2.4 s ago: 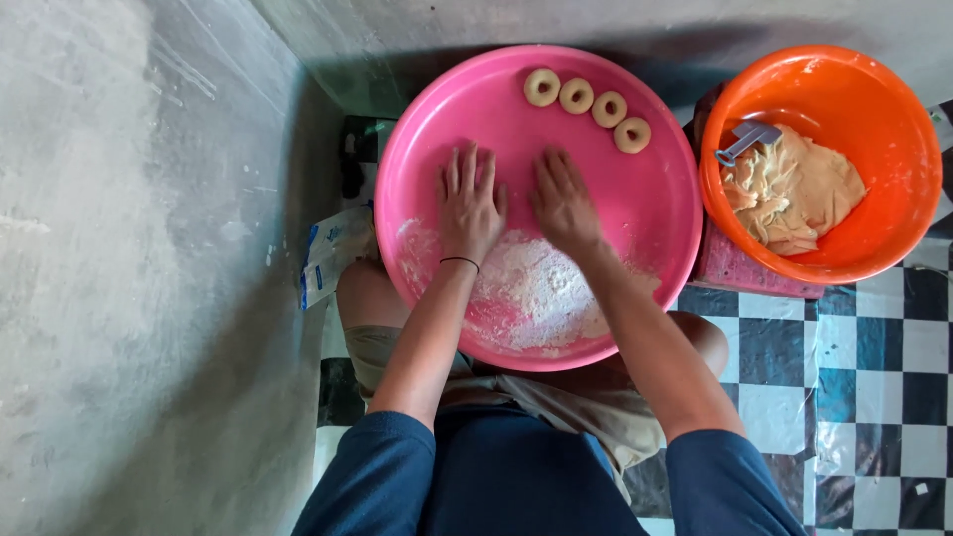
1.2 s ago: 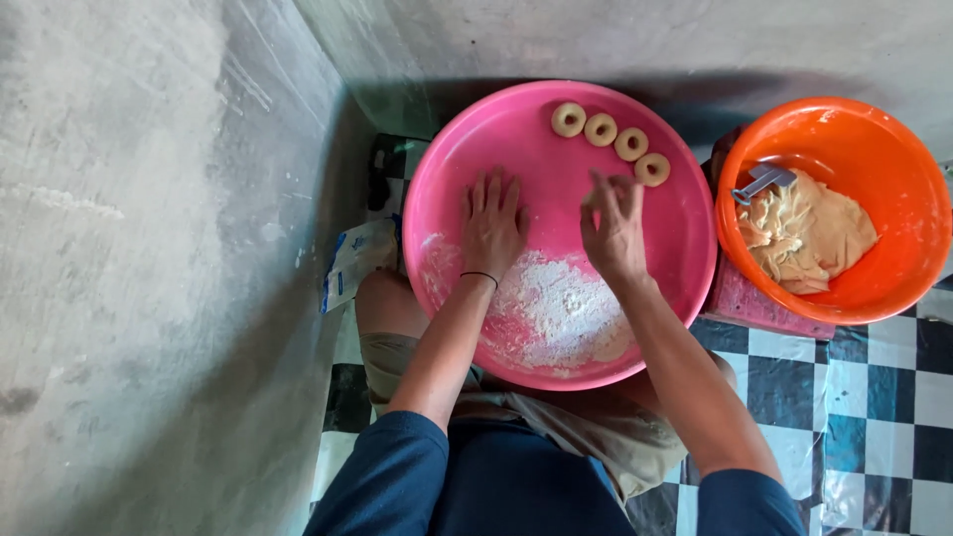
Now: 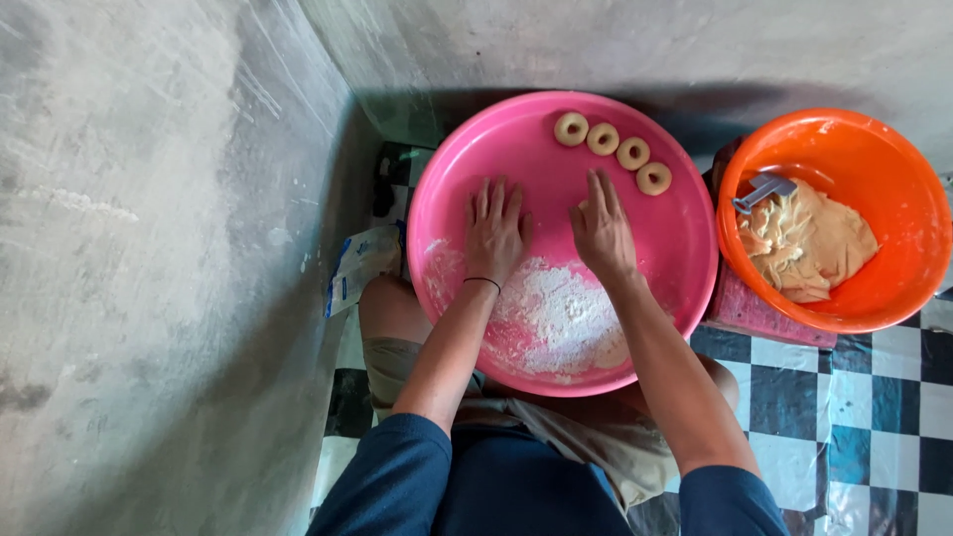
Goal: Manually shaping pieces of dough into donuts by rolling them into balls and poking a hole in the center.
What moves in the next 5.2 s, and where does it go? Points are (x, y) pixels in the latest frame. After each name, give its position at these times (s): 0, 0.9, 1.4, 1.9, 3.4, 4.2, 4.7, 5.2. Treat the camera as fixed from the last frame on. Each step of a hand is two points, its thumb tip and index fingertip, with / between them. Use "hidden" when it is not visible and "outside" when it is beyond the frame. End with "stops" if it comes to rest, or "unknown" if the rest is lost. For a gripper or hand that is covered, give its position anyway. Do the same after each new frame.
right hand: (570, 214)/(586, 180) (576, 215)/(577, 185) (580, 217)/(587, 186) (559, 237)/(561, 213) (557, 235)/(562, 203) (567, 241)/(559, 214) (586, 227)/(580, 190) (573, 217)/(584, 184)

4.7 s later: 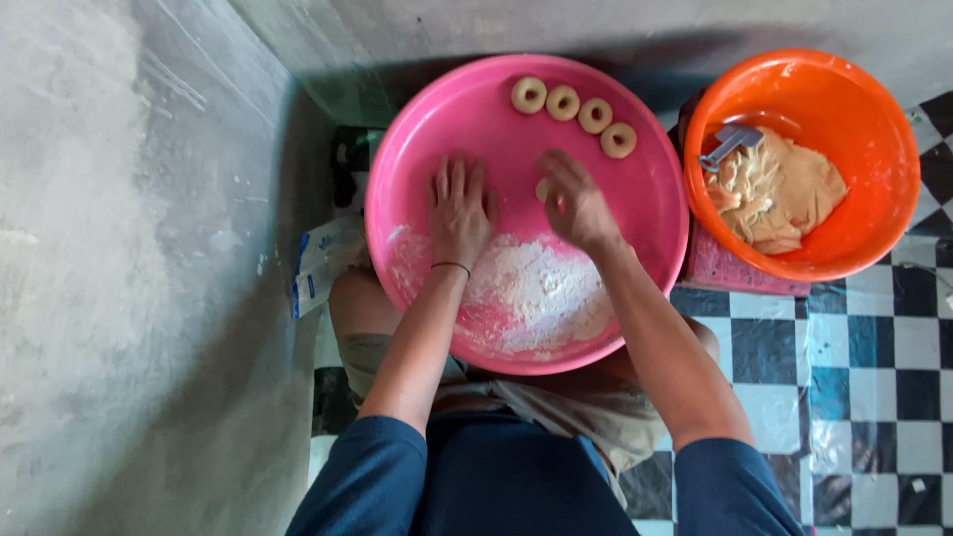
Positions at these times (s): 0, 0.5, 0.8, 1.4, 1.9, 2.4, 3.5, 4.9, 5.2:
small pale dough piece: (548, 191) (558, 172) (550, 186) (527, 225) (530, 258) (534, 298) (510, 313) (509, 327) (511, 324)
left hand: (492, 185)/(481, 160) (491, 186)/(480, 161) (493, 189)/(483, 161) (495, 177)/(513, 167) (468, 217)/(543, 189) (468, 242)/(549, 210) (443, 214)/(530, 180) (464, 238)/(548, 211) (469, 246)/(552, 230)
right hand: (552, 194)/(540, 155) (537, 184)/(544, 149) (543, 184)/(543, 151) (522, 228)/(544, 174) (466, 315)/(478, 246) (481, 317)/(515, 230) (470, 337)/(515, 259) (472, 343)/(493, 259) (484, 323)/(513, 249)

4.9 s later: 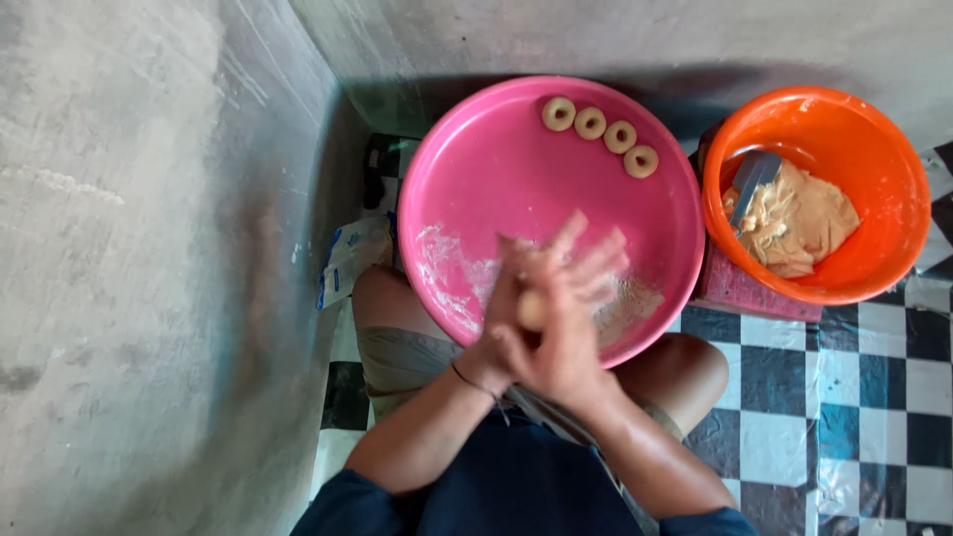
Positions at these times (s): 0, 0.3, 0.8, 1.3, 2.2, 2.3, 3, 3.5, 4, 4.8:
small pale dough piece: (533, 310) (533, 311) (541, 301) (543, 315) (570, 297) (551, 294) (551, 302) (570, 306) (583, 293) (555, 307)
left hand: (497, 226)/(575, 207) (499, 235)/(577, 226) (474, 221)/(545, 193) (501, 234)/(576, 216) (518, 234)/(563, 230) (503, 212)/(539, 206) (483, 214)/(557, 185) (525, 232)/(600, 207) (505, 222)/(574, 183) (512, 223)/(588, 197)
right hand: (498, 321)/(523, 245) (506, 310)/(541, 239) (498, 307)/(543, 238) (510, 317)/(542, 245) (523, 301)/(617, 215) (513, 317)/(592, 233) (508, 313)/(584, 237) (516, 317)/(594, 238) (539, 302)/(640, 229) (517, 325)/(566, 241)

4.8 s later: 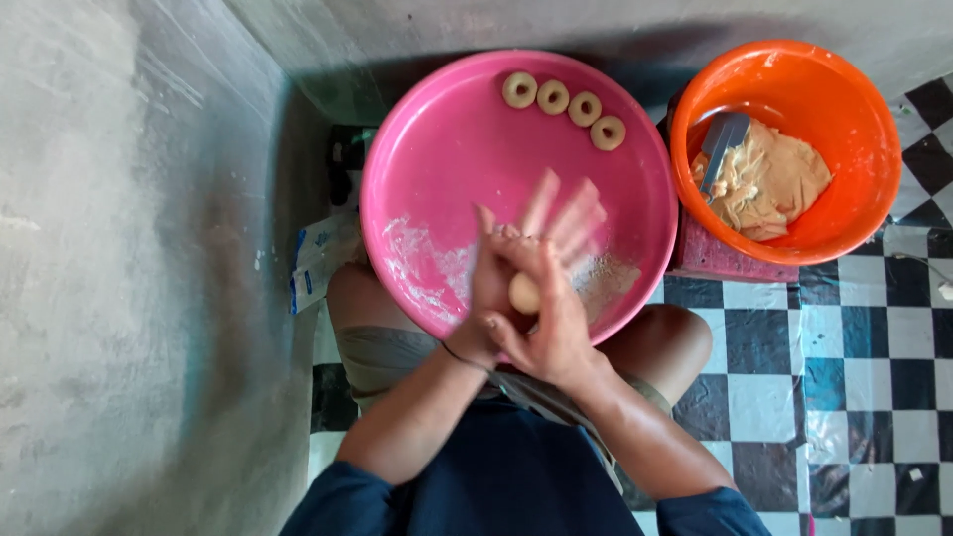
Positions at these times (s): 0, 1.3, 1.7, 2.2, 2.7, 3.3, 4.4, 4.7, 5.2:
small pale dough piece: (526, 293) (526, 285) (542, 276) (524, 290) (544, 279) (547, 279) (542, 291) (545, 299) (527, 288)
left hand: (475, 211)/(552, 177) (456, 203)/(531, 161) (455, 209)/(522, 172) (462, 207)/(541, 170) (465, 207)/(547, 182) (470, 216)/(547, 174) (484, 207)/(585, 195) (487, 210)/(575, 192) (463, 208)/(538, 174)
right hand: (487, 315)/(531, 224) (493, 309)/(559, 217) (504, 293)/(587, 204) (486, 315)/(558, 220) (504, 295)/(574, 213) (499, 296)/(577, 204) (501, 300)/(551, 212) (494, 302)/(545, 210) (493, 301)/(541, 223)

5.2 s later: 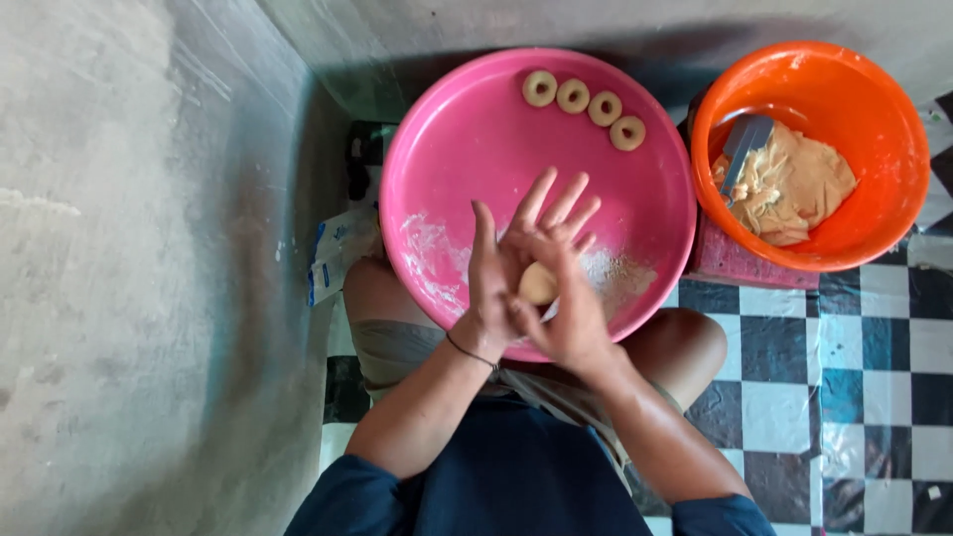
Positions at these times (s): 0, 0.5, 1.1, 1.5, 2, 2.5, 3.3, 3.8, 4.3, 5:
small pale dough piece: (539, 283) (549, 286) (556, 288) (533, 292) (565, 282) (539, 283) (554, 286) (549, 271) (530, 262) (536, 271)
left hand: (476, 201)/(554, 168) (480, 200)/(556, 171) (486, 201)/(563, 174) (490, 210)/(571, 183) (507, 211)/(580, 182) (481, 203)/(554, 173) (484, 188)/(550, 185) (479, 202)/(548, 170) (473, 179)/(557, 150) (489, 195)/(570, 169)
right hand: (505, 295)/(556, 218) (516, 290)/(569, 212) (517, 283)/(569, 208) (501, 304)/(535, 230) (505, 300)/(537, 228) (510, 294)/(537, 224) (522, 283)/(557, 208) (523, 281)/(577, 214) (578, 291)/(587, 256) (556, 304)/(538, 272)

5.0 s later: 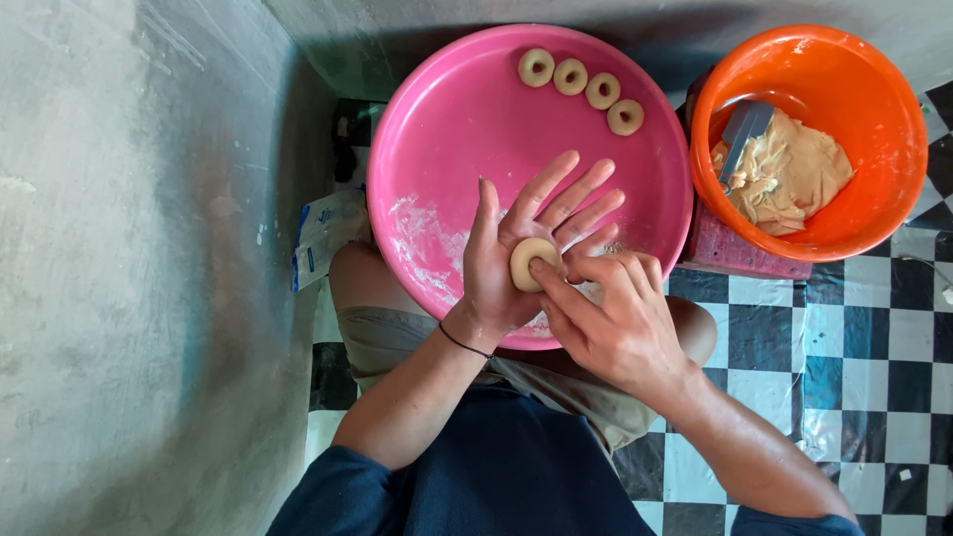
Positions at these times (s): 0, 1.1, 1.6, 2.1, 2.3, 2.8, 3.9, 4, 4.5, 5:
small pale dough piece: (533, 264) (436, 233) (491, 258) (378, 216) (360, 221) (414, 233) (514, 275) (514, 279) (458, 232) (457, 234)
left hand: (486, 184)/(571, 158) (369, 172)/(435, 132) (441, 185)/(519, 158) (288, 171)/(349, 110) (266, 181)/(323, 119) (341, 182)/(400, 137) (483, 186)/(547, 170) (476, 186)/(538, 175) (431, 180)/(473, 153) (422, 180)/(471, 155)
right hand: (553, 298)/(536, 266) (511, 286)/(487, 260) (526, 296)/(503, 262) (470, 278)/(455, 241) (449, 243)/(436, 216) (514, 316)/(479, 303) (517, 292)/(521, 242) (513, 290)/(526, 238) (502, 293)/(498, 261) (514, 297)/(499, 279)

